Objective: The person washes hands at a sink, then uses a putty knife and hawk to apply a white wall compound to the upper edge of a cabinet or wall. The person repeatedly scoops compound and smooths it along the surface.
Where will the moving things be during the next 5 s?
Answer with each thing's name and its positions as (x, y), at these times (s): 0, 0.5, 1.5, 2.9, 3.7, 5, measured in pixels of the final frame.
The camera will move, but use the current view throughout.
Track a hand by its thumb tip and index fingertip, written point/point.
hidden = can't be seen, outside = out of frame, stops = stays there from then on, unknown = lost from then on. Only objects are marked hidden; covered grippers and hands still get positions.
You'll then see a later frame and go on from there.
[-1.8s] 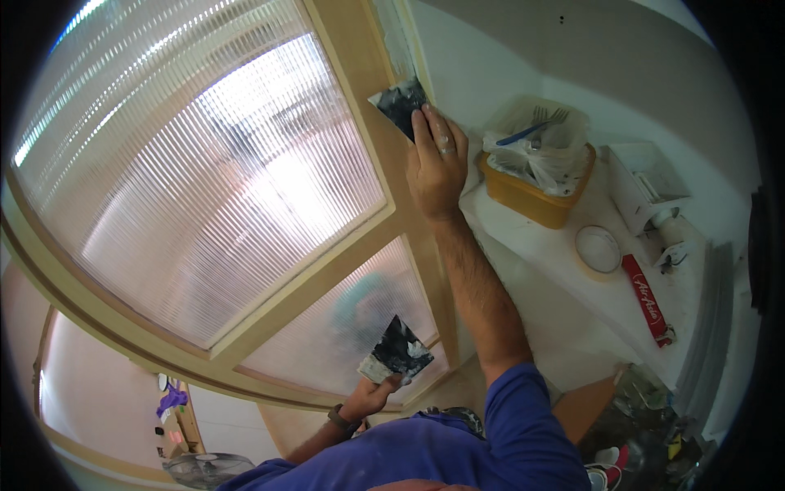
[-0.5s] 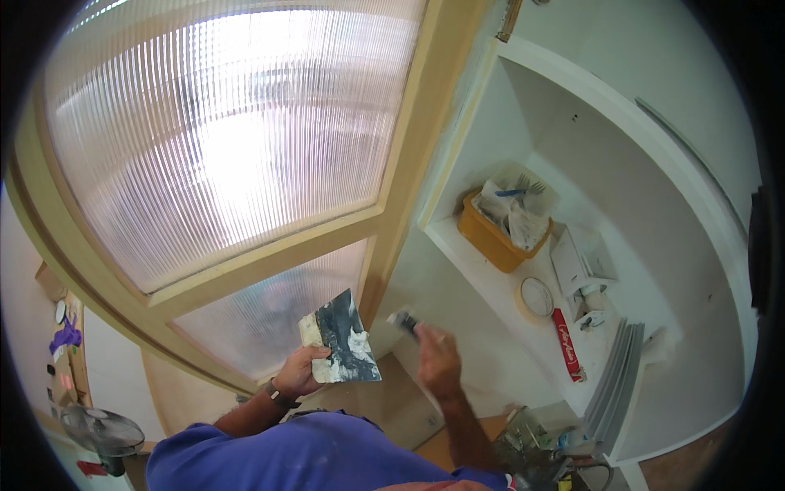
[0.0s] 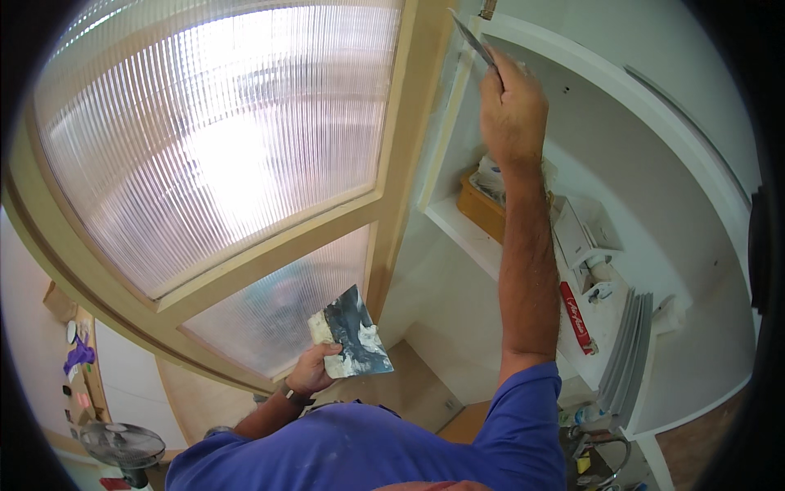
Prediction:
small dark putty scraper: (476, 43) (455, 49) (440, 294) (438, 350) (435, 338) (411, 335)
wide putty scraper with cream grip: (350, 335) (349, 334) (351, 323) (392, 341) (387, 341) (375, 340)
left hand: (338, 346)/(357, 330) (338, 345)/(355, 329) (337, 329)/(352, 317) (377, 336)/(397, 331) (382, 349)/(395, 332) (360, 336)/(379, 333)
right hand: (495, 74)/(486, 54) (473, 75)/(465, 55) (452, 307)/(446, 299) (448, 365)/(444, 352) (448, 350)/(441, 338) (423, 342)/(417, 335)

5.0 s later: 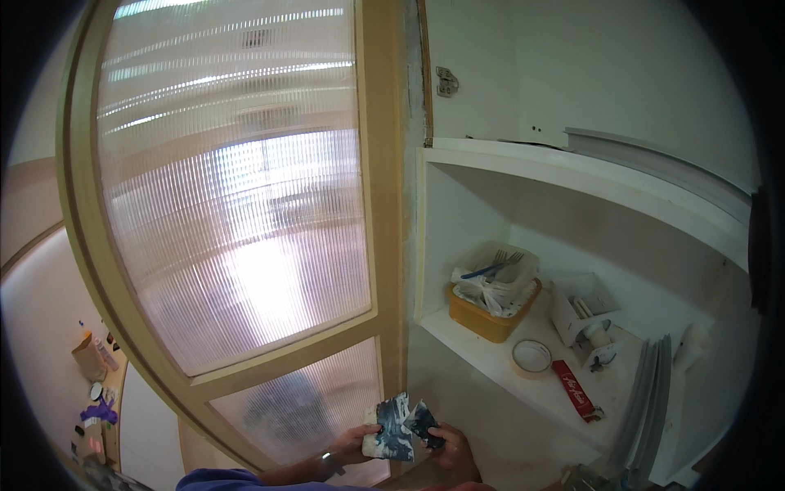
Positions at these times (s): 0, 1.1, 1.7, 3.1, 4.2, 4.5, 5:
small dark putty scraper: (423, 425) (436, 398) (452, 269) (411, 106) (449, 103) (419, 361) (435, 390)
wide putty scraper with cream grip: (389, 431) (384, 410) (373, 417) (356, 423) (366, 416) (366, 398) (373, 408)
left hand: (374, 427)/(393, 425) (384, 431)/(390, 411) (370, 432)/(375, 416) (352, 438)/(356, 427) (357, 432)/(365, 422) (347, 401)/(367, 395) (361, 412)/(380, 402)
right hand: (435, 430)/(429, 425) (450, 399)/(442, 396) (473, 280)/(462, 268) (410, 128)/(416, 115) (464, 117)/(475, 115) (433, 372)/(426, 356) (455, 404)/(447, 392)

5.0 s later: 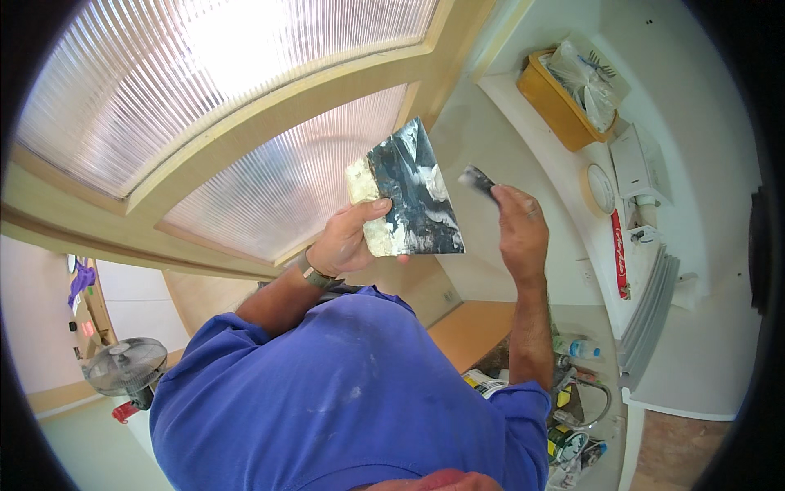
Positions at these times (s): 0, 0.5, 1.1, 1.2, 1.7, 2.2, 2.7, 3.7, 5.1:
small dark putty scraper: (482, 184) (462, 211) (664, 66) hidden hidden hidden hidden hidden hidden
wide putty scraper with cream grip: (404, 196) (400, 184) (391, 199) (379, 195) (344, 193) (339, 196) (339, 197) (342, 198) (344, 192)
left hand: (386, 201)/(412, 187) (395, 217)/(406, 186) (380, 222)/(396, 184) (372, 220)/(384, 187) (338, 218)/(346, 206) (335, 220)/(340, 213) (335, 219)/(339, 211) (337, 220)/(343, 211) (340, 215)/(346, 204)
right hand: (501, 209)/(499, 192) (495, 236)/(487, 219) (686, 122)/(685, 95) unknown

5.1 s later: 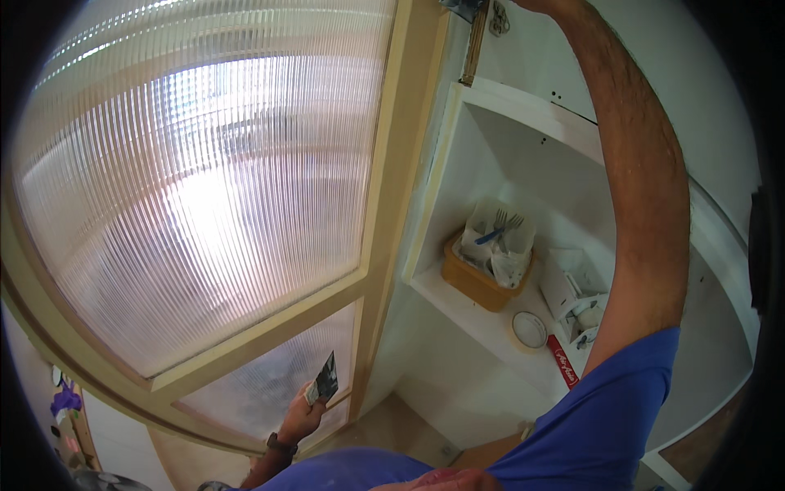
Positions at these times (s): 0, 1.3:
small dark putty scraper: (464, 6) (451, 261)
wide putty scraper with cream grip: (323, 382) (354, 372)
left hand: (322, 401)/(326, 391) (340, 378)/(353, 368)
right hand: outside (475, 275)/(468, 271)

